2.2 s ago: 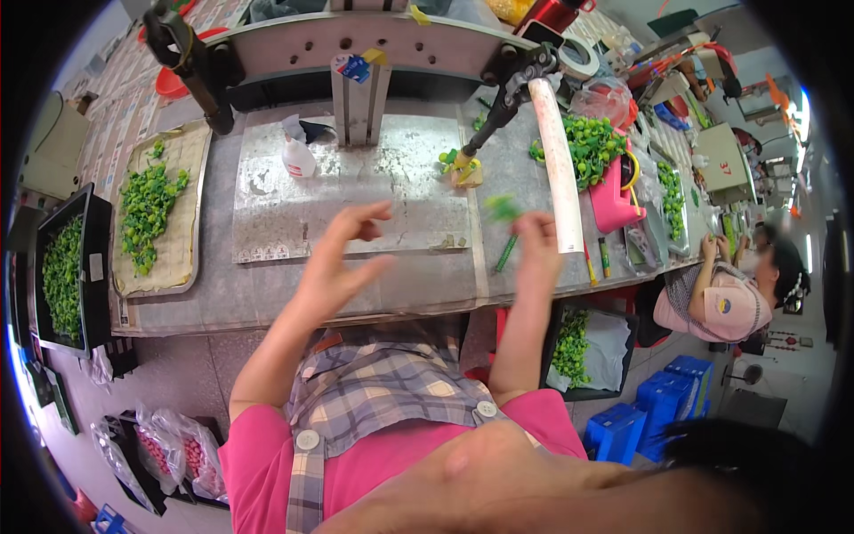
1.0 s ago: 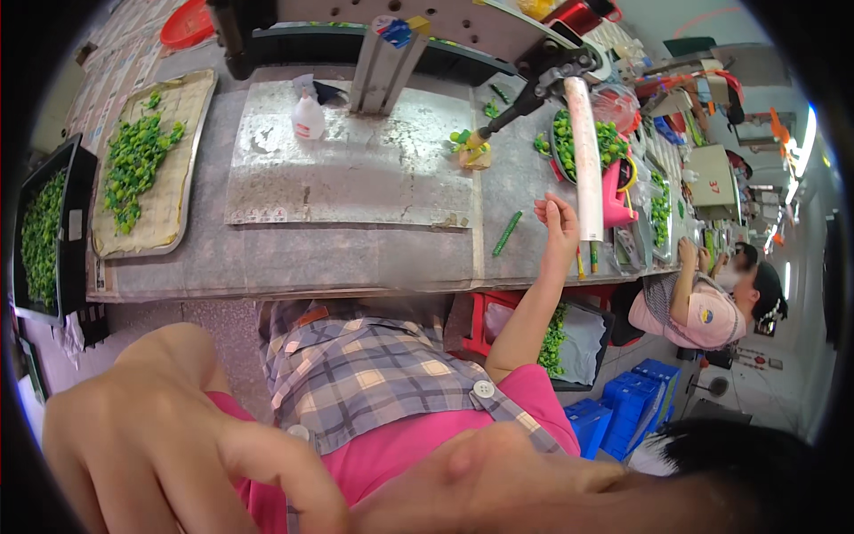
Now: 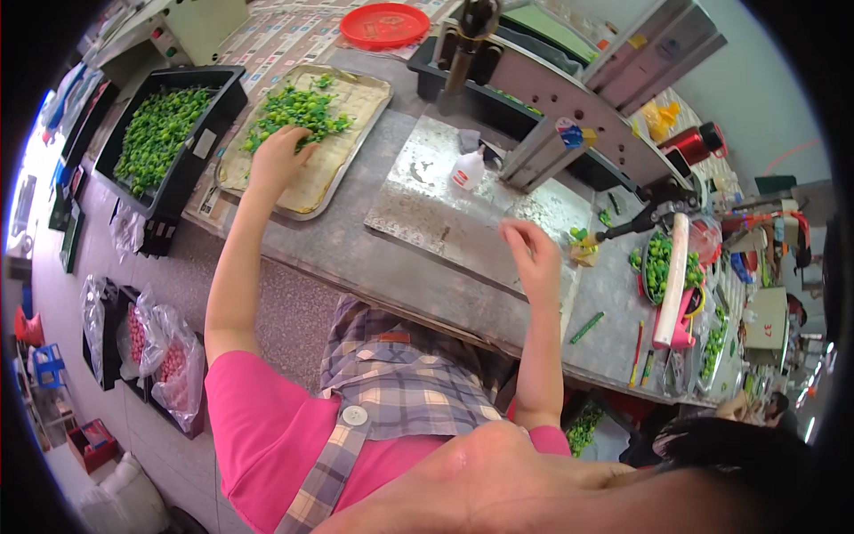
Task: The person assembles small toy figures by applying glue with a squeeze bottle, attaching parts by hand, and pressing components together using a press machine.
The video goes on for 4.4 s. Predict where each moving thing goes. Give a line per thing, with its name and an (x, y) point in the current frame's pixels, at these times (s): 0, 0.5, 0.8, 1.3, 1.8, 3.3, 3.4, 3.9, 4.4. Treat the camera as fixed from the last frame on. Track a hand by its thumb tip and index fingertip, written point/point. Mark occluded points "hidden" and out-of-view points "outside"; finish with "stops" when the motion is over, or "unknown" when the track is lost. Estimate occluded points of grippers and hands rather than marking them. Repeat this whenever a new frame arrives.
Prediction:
white squeeze glue bottle: (468, 170) (504, 190) (552, 277) (587, 332) (558, 333) (477, 174) (487, 179) (478, 176) (478, 176)
green patterned stick tool: (586, 327) (586, 327) (586, 327) (586, 327) (586, 327) (586, 327) (586, 327) (589, 326) (529, 313)
green and yellow toy figure: (304, 142) (329, 141) (486, 247) (506, 288) (500, 291) (442, 249) (448, 248) (489, 265) (514, 282)
left hand: (313, 143)/(308, 133) (313, 134)/(323, 129) (467, 246)/(472, 229) (490, 292)/(498, 273) (486, 291)/(493, 275) (428, 247)/(428, 234) (431, 243)/(434, 228) (476, 261)/(479, 246) (503, 291)/(508, 269)
right hand: (509, 233)/(509, 222) (485, 198)/(497, 185) (542, 285)/(544, 264) (577, 338)/(591, 329) (541, 338)/(565, 331) (460, 181)/(477, 167) (471, 188)/(488, 172) (585, 320)/(594, 327) (518, 313)/(533, 310)

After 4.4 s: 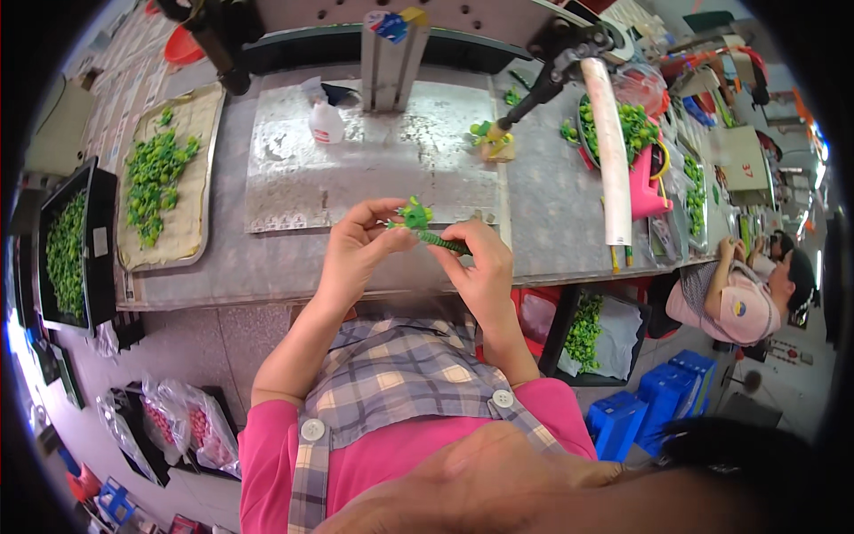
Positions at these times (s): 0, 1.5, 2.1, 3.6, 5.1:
green patterned stick tool: (444, 243) (482, 251) (464, 253) (460, 271) (593, 239)
press lever with white handle: (611, 148) (611, 148) (611, 148) (611, 148) outside
green and yellow toy figure: (415, 215) (423, 227) (419, 229) (425, 229) (381, 216)
left hand: (404, 231)/(403, 203) (409, 240)/(408, 218) (412, 246)/(412, 221) (419, 250)/(413, 233) (370, 222)/(368, 203)
right hand: (434, 247)/(449, 237) (450, 249)/(453, 233) (439, 247)/(437, 233) (431, 247)/(440, 236) (606, 57)/(603, 55)

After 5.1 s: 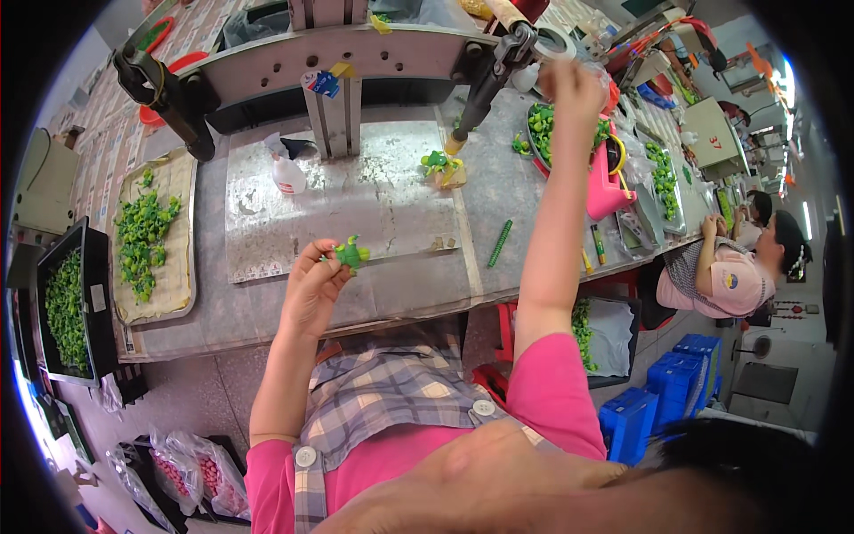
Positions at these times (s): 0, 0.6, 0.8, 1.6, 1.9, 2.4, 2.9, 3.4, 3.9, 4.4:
press lever with white handle: (506, 13) outside stops
green and yellow toy figure: (350, 254) (378, 208) (371, 203) (425, 182) (422, 170) (438, 160) stops
green and yellow toy figure: (435, 163) (437, 161) (410, 168) (381, 213) stops
left hand: (340, 260)/(337, 243) (360, 211)/(359, 195) (354, 208)/(353, 191) (422, 167)/(428, 152) (428, 158)/(436, 146) (439, 153)/(439, 140) (434, 168)/(439, 148) stops
right hand: (539, 66)/(538, 64) (454, 167)/(459, 157) (428, 179)/(434, 170) (439, 198)/(441, 187) (460, 175)/(460, 165) (455, 162)/(457, 157) (455, 170)/(460, 166) (455, 170)/(455, 161) stops

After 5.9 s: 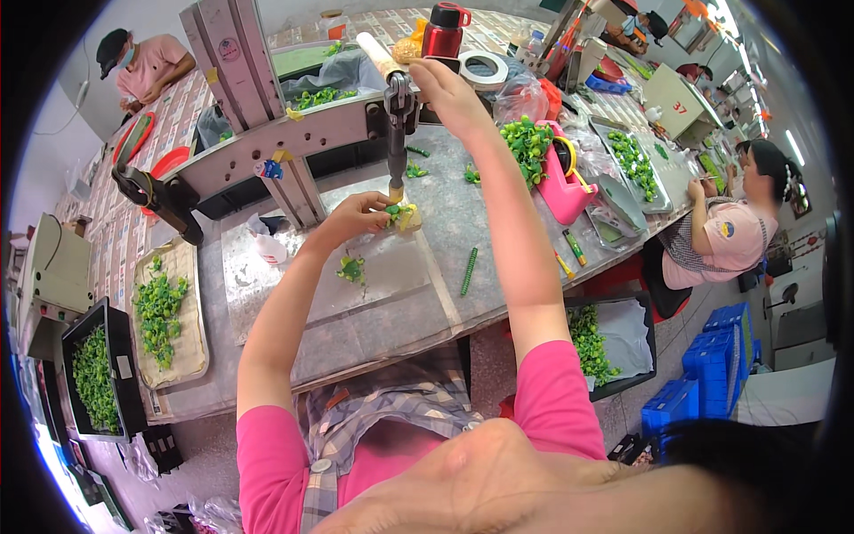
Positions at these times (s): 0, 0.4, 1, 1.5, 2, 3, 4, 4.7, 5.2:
press lever with white handle: (379, 57) (380, 34) (418, 58) (442, 172) (437, 182) stops
green and yellow toy figure: (351, 268) (351, 268) (351, 268) (351, 268) (351, 268) (373, 296) hidden hidden hidden
left hand: (388, 218)/(395, 204) (388, 218)/(394, 203) (387, 216)/(396, 201) (385, 217)/(392, 205) (356, 240)/(356, 211) (382, 319)/(372, 277) (334, 316)/(333, 292) (184, 282)/(185, 280) (230, 303)/(219, 275)
right hand: (414, 69)/(412, 65) (389, 27)/(389, 19) (392, 12)/(386, 1) (431, 207)/(439, 191) (498, 246)/(497, 226) (392, 306)/(392, 288) (432, 92)/(428, 76) (518, 236)/(513, 228) (294, 263)/(295, 235)

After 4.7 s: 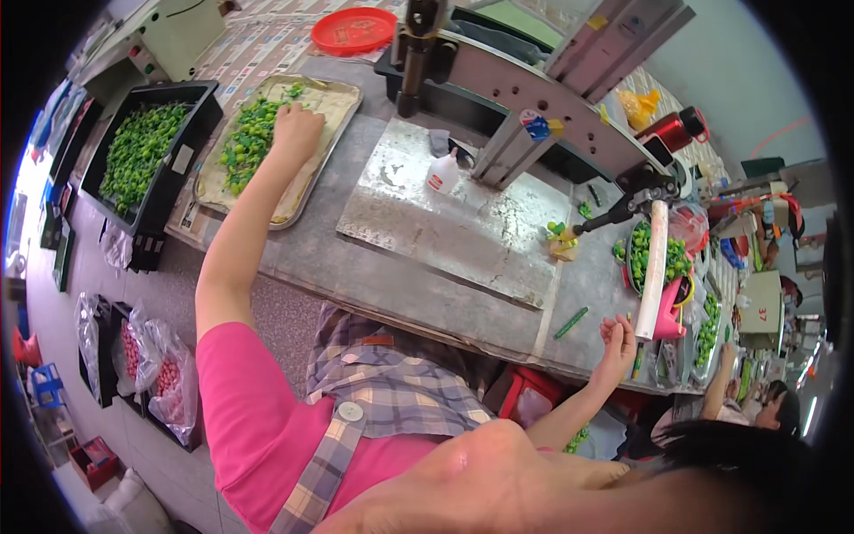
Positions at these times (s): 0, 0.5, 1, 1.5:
white squeeze glue bottle: (443, 174) (443, 174) (511, 237) (561, 293)
green and yellow toy figure: hidden (381, 178) (450, 247) (471, 261)
left hand: (312, 127)/(314, 126) (381, 194)/(383, 156) (445, 252)/(445, 230) (459, 271)/(467, 253)
right hand: (620, 326)/(619, 316) (455, 204)/(471, 181) (501, 239)/(504, 220) (553, 301)/(566, 285)

